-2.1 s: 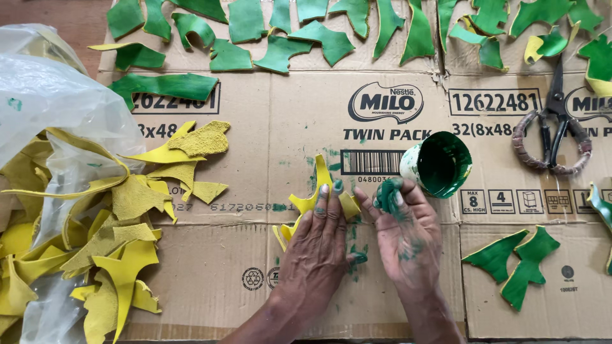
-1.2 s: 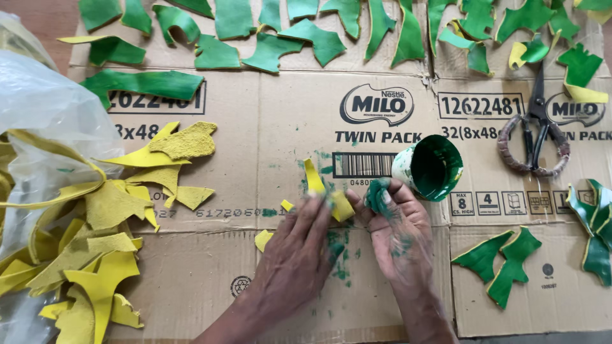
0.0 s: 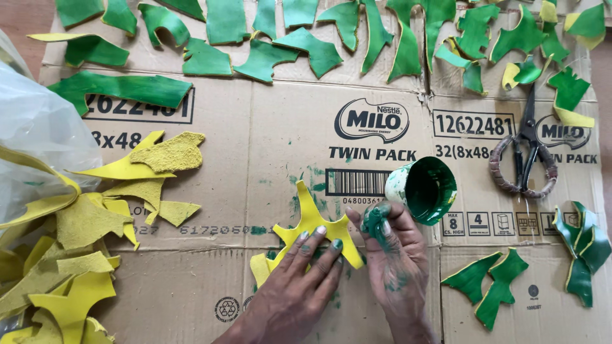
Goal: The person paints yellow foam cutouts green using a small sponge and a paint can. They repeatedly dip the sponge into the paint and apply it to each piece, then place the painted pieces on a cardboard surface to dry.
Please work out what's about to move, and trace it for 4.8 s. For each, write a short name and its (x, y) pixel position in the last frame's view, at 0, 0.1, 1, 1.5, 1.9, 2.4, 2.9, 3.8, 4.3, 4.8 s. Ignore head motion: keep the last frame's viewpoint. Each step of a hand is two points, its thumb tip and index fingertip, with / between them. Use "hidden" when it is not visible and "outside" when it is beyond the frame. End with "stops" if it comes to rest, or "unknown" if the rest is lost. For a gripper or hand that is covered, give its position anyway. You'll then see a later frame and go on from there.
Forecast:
branched yellow foam cutout: (301, 234) (301, 234) (298, 236) (299, 243) (297, 242) (292, 240) (286, 260) (293, 227) (301, 229) (308, 228)
small green-stained sponge: (375, 222) (371, 223) (369, 225) (370, 225) (357, 227) (352, 236) (323, 228) (340, 225) (351, 224) (362, 254)
left hand: (329, 289)/(341, 257) (331, 287)/(342, 251) (325, 287)/(338, 254) (342, 308)/(360, 289) (332, 287)/(346, 239) (323, 311)/(309, 256) (286, 330)/(250, 270) (292, 269)/(303, 235) (290, 270)/(307, 242) (287, 270)/(307, 242)
right hand: (383, 225)/(378, 210) (382, 227)/(375, 213) (379, 231)/(372, 218) (376, 227)/(372, 217) (365, 230)/(360, 218) (361, 243)/(354, 231) (329, 229)/(324, 218) (351, 227)/(345, 214) (361, 225)/(357, 211) (373, 260)/(366, 245)

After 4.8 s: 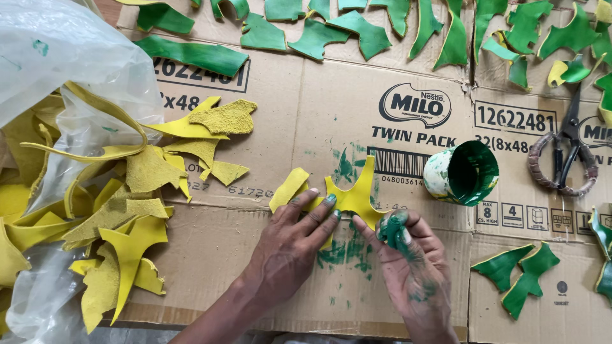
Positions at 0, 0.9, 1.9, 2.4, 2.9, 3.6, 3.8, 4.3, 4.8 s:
branched yellow foam cutout: (339, 201) (342, 202) (345, 210) (350, 210) (344, 205) stops
small green-stained sponge: (392, 228) (398, 260) (475, 163) (420, 207) (372, 184) (379, 195) (369, 216) (388, 173) (375, 223)
left hand: (314, 239)/(335, 215) (364, 234)/(363, 189) (376, 246)/(381, 194) (371, 247)/(369, 175) (366, 250)/(345, 195) (362, 263)/(342, 199) (361, 262)/(345, 199) (362, 264)/(345, 200) (362, 272)/(350, 202)
right hand: (403, 234)/(396, 221) (417, 270)/(399, 257) (486, 161)/(480, 154) (425, 216)/(429, 205) (377, 189)/(379, 180) (383, 198)/(382, 189) (373, 220)/(372, 210) (392, 179)/(392, 169) (382, 233)/(378, 222)

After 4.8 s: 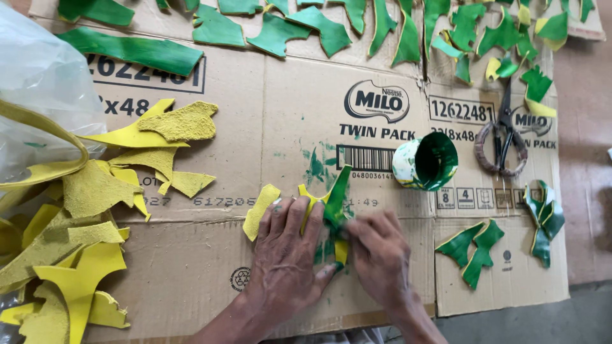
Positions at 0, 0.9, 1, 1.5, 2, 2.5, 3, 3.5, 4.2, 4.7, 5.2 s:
small green-stained sponge: (343, 222) (342, 257) (345, 243) (354, 221) (354, 217) (342, 226) (352, 161) (340, 263) (340, 271) (393, 210) (348, 244)
left hand: (334, 271)/(319, 203) (325, 265)/(317, 203) (326, 269)/(316, 202) (342, 244)/(318, 201) (340, 264)/(319, 199) (337, 268)/(319, 200) (335, 268)/(314, 200) (326, 257)/(319, 206) stops
right hand: (350, 230)/(346, 220) (344, 260)/(348, 252) (348, 245)/(353, 238) (356, 229)/(361, 220) (358, 222)/(363, 215) (346, 231)/(344, 222) (352, 167)/(352, 159) (352, 268)/(347, 255) (351, 279)/(345, 268) (392, 216)/(399, 208) (352, 252)/(348, 239)

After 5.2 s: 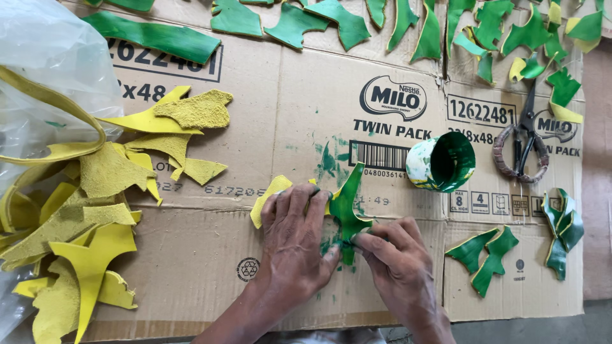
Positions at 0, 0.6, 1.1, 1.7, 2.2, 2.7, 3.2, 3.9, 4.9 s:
branched yellow foam cutout: (328, 205) (324, 204) (316, 213) (312, 228) (308, 240) (312, 228) (314, 220) (319, 202) (317, 204)
small green-stained sponge: (356, 238) (349, 186) (329, 202) (329, 212) (304, 219) (306, 245) (327, 215) (313, 220) (315, 255)
left hand: (336, 252)/(323, 191) (332, 251)/(320, 189) (319, 251)/(307, 193) (297, 259)/(300, 225) (289, 260)/(291, 239) (288, 261)/(289, 237) (286, 255)/(293, 235) (296, 225)/(291, 197) (305, 242)/(287, 197)
right hand: (360, 247)/(356, 234) (351, 189)/(355, 180) (333, 210)/(336, 199) (332, 220)/(334, 207) (314, 219)/(308, 210) (322, 259)/(311, 244) (334, 220)/(337, 210) (324, 227)/(317, 216) (333, 263)/(322, 252)

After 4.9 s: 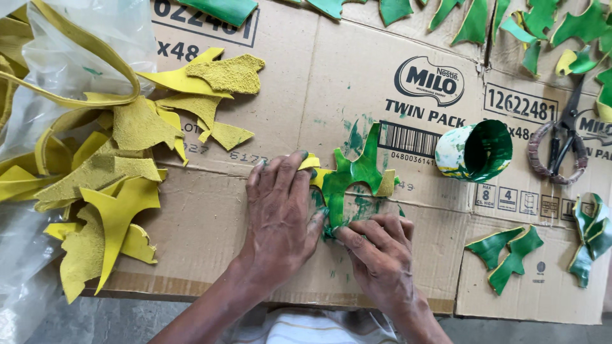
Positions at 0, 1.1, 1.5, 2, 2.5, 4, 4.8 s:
branched yellow foam cutout: (338, 182) (339, 177) (334, 184) (326, 183) (350, 164) (353, 176) (350, 186)
small green-stained sponge: (331, 232) (335, 182) (329, 237) (320, 182) (380, 235) (363, 213) (355, 216)
left hand: (322, 218)/(309, 171) (321, 219)/(305, 169) (304, 193)/(310, 169) (301, 190)/(299, 162) (333, 230)/(327, 192) (314, 251)/(332, 215) (329, 273)/(338, 243)
right hand: (348, 241)/(339, 229) (344, 190)/(342, 181) (344, 252)/(335, 238) (334, 194)/(327, 181) (384, 242)/(391, 232) (372, 223)/(374, 209) (360, 223)/(359, 215)

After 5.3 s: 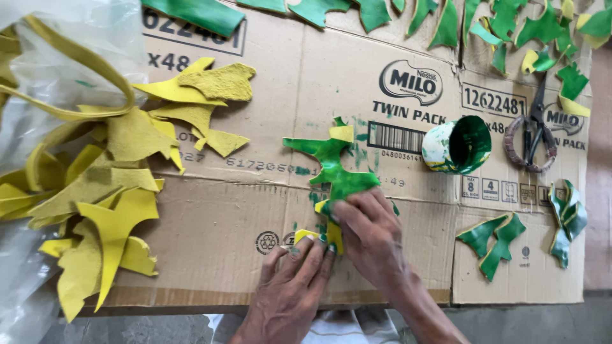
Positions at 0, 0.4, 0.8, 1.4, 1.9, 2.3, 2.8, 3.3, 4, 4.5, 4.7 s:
branched yellow foam cutout: (338, 179) (335, 182) (329, 181) (328, 190) (322, 202) (326, 208) (327, 224) (341, 225) (362, 176) stops
small green-stained sponge: (329, 207) (324, 226) (323, 201) (352, 216) (382, 247) (358, 253) (333, 262) (373, 241) (356, 215) (347, 222) (342, 227)
left hand: (316, 288)/(326, 251) (314, 293)/(324, 252) (310, 287)/(323, 256) (308, 288)/(322, 255) (310, 285)/(324, 251) (306, 288)/(320, 260) (310, 312)/(319, 279) (321, 218)/(321, 199) (345, 164)/(348, 161) (319, 231)/(334, 197) (317, 236)/(323, 208)
right hand: (340, 217)/(335, 208) (334, 228)/(329, 216) (332, 212)/(330, 205) (358, 221)/(359, 215) (385, 250)/(395, 243) (363, 259)/(371, 249) (340, 269)/(343, 257) (376, 248)/(383, 237) (366, 226)/(355, 213) (358, 234)/(354, 219) (352, 235)/(350, 223)

